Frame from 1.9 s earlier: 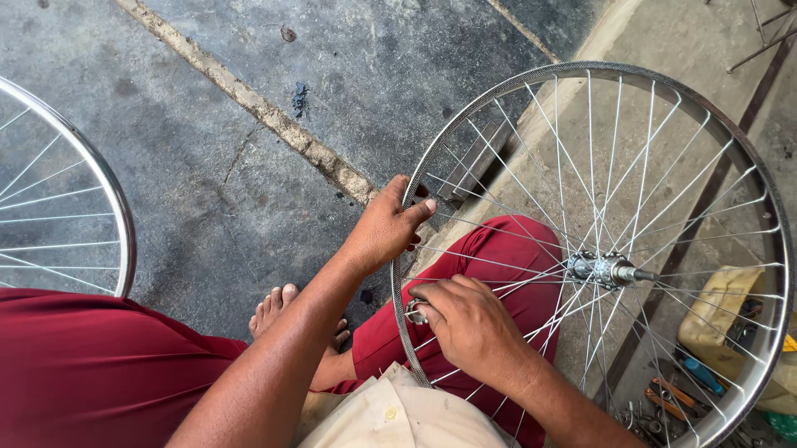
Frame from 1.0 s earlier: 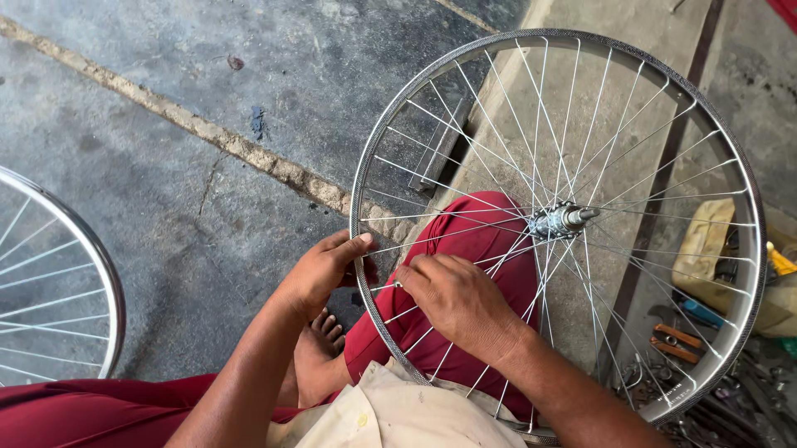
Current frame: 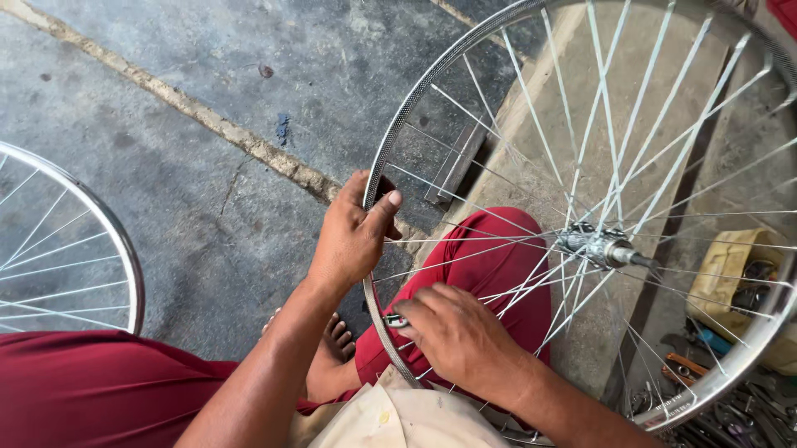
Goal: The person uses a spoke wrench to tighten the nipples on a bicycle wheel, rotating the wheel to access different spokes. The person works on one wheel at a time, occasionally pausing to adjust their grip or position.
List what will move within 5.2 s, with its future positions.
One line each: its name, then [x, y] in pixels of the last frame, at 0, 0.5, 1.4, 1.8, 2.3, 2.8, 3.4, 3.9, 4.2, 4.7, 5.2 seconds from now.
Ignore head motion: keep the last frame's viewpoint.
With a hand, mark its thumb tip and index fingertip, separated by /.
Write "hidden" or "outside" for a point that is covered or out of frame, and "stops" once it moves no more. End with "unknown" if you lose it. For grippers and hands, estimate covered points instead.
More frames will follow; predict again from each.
silver spoked bicycle wheel: [593, 245] [575, 238] [569, 231] [565, 232] [569, 232] [569, 231] stops
round metal spoke wrench: [397, 320] [394, 322] [392, 303] [395, 324] [399, 349] [418, 285] [404, 296] [393, 303] [396, 310] [397, 309] [407, 299]
left hand: [400, 194]/[390, 195] [386, 197]/[378, 195] [374, 197]/[366, 195] [368, 200]/[361, 202] [371, 199]/[364, 202] [358, 196]/[374, 223] [366, 208]/[373, 206] [379, 210]/[380, 209] stops
right hand: [407, 334]/[400, 306] [398, 346]/[388, 294] [394, 306]/[399, 293] [418, 359]/[407, 332] [410, 346]/[407, 334] [428, 288]/[427, 271] [427, 296]/[422, 284] [397, 305]/[393, 281] [396, 331]/[390, 294] [399, 301]/[393, 282] [413, 304]/[418, 285]

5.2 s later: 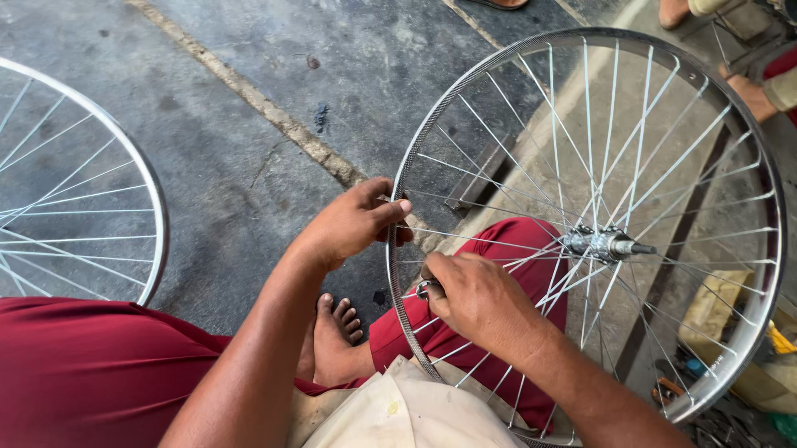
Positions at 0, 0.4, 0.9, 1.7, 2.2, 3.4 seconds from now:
round metal spoke wrench: [426, 289] [421, 308] [414, 331] [417, 324] [440, 264] [406, 297]
left hand: [407, 203]/[406, 204] [396, 204]/[397, 207] [391, 208]/[392, 205] [392, 206]/[392, 212] [397, 262]/[393, 269] [398, 202]/[400, 210]
right hand: [431, 295]/[439, 277] [440, 329]/[432, 307] [420, 326]/[418, 315] [424, 328]/[428, 316] [446, 263]/[451, 251] [408, 310]/[412, 286]

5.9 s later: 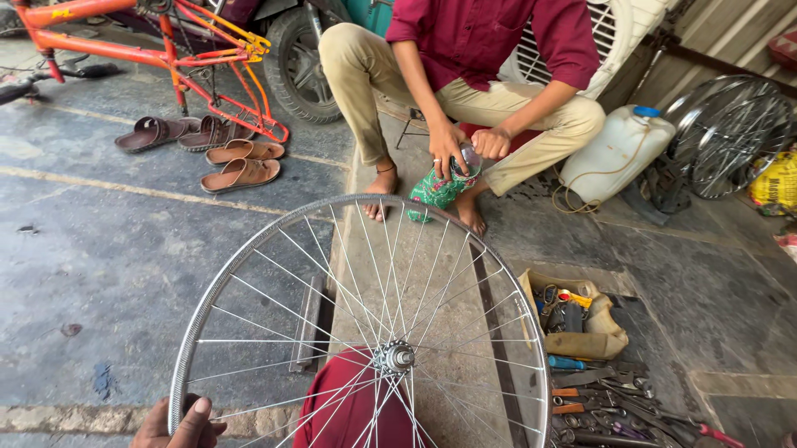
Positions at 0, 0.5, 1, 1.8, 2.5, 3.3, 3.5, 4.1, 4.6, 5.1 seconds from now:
silver spoked bicycle wheel: [389, 360] [380, 354] [383, 351] [405, 340] stops
left hand: [206, 387]/[201, 389] [193, 393]/[188, 403] [201, 409]/[205, 420] [212, 381]/[229, 390] [220, 386]/[229, 398] [221, 399]/[231, 411] [221, 438]/outside outside [223, 431]/[238, 436] [238, 387]/[231, 382]

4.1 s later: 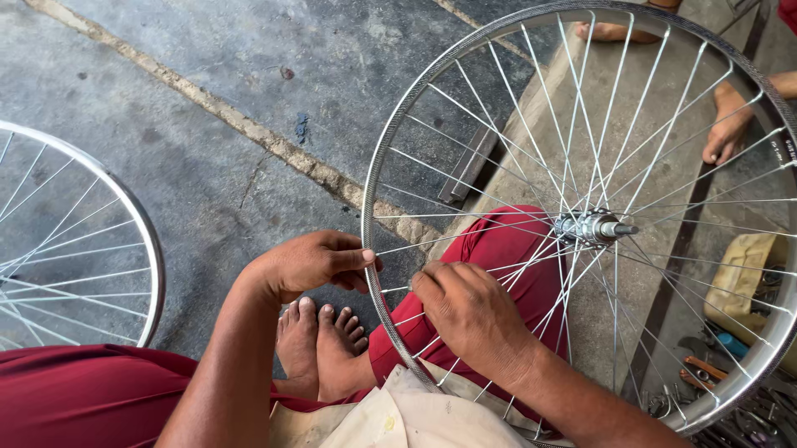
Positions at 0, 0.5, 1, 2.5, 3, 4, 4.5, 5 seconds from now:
round metal spoke wrench: [414, 288] [405, 302] [407, 311] [406, 273] [400, 277] [409, 289] [407, 289] [412, 277]
left hand: [372, 252]/[377, 270] [384, 214]/[388, 225] [404, 186]/[397, 179] [370, 190]/[384, 198] [386, 225]/[386, 235] [397, 233]/[393, 240] [397, 233]/[393, 241] [373, 201]/[385, 214]
right hand: [422, 298]/[419, 282] [407, 295]/[407, 285] [413, 307]/[420, 292] [420, 272]/[411, 256] [415, 291]/[404, 277] [412, 301]/[405, 265] [411, 285]/[415, 272] [417, 284]/[418, 266]

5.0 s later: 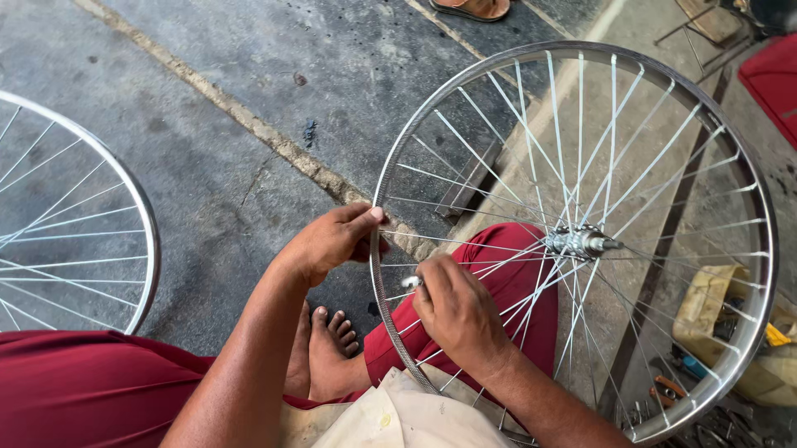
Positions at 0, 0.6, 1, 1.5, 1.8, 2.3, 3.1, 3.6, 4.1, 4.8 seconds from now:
round metal spoke wrench: [412, 283] [435, 331] [421, 310] [403, 317] [403, 320] [392, 321] [408, 324] [409, 326] [416, 319] [424, 268]
left hand: [378, 208]/[386, 222] [368, 201]/[369, 194] [380, 202]/[379, 189] [386, 205]/[384, 192] [388, 205]/[386, 190] [371, 208]/[373, 196] [385, 207]/[382, 192] [387, 206]/[384, 189] [387, 206]/[385, 191] [379, 205]/[387, 206]
right hand: [416, 290]/[420, 272] [439, 334]/[445, 320] [434, 324]/[427, 309] [404, 325]/[409, 301] [404, 325]/[410, 306] [397, 330]/[395, 307] [413, 340]/[402, 302] [419, 344]/[405, 303] [417, 328]/[416, 304] [428, 273]/[433, 260]

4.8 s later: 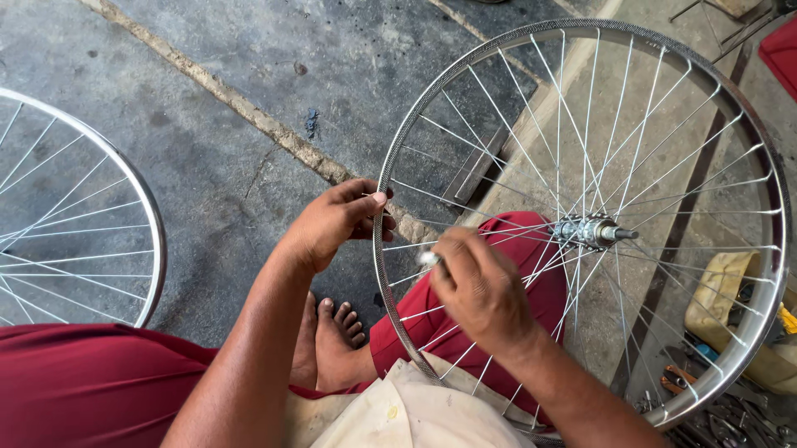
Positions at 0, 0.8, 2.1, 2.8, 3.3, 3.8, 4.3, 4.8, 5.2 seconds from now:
silver spoked bicycle wheel: [583, 231] [587, 230] [591, 240] [572, 253] [581, 250] [569, 245] [580, 250] [577, 246] [594, 239]
round metal spoke wrench: [428, 259] [406, 293] [408, 306] [432, 273] [461, 262] [598, 202] [599, 204] [638, 211] [661, 205]
left hand: [382, 195]/[390, 196] [409, 192]/[403, 191] [424, 191]/[410, 181] [404, 185]/[408, 200] [397, 205]/[404, 217] [376, 217]/[391, 223] [345, 231]/[373, 267] [378, 218]/[390, 238] [417, 187]/[409, 190]
right hand: [433, 263]/[438, 251] [409, 302]/[409, 280] [415, 323]/[417, 303] [434, 294]/[440, 279] [454, 279]/[465, 260] [606, 199]/[601, 202] [622, 196]/[601, 209] [659, 205]/[636, 215] [678, 195]/[660, 204]

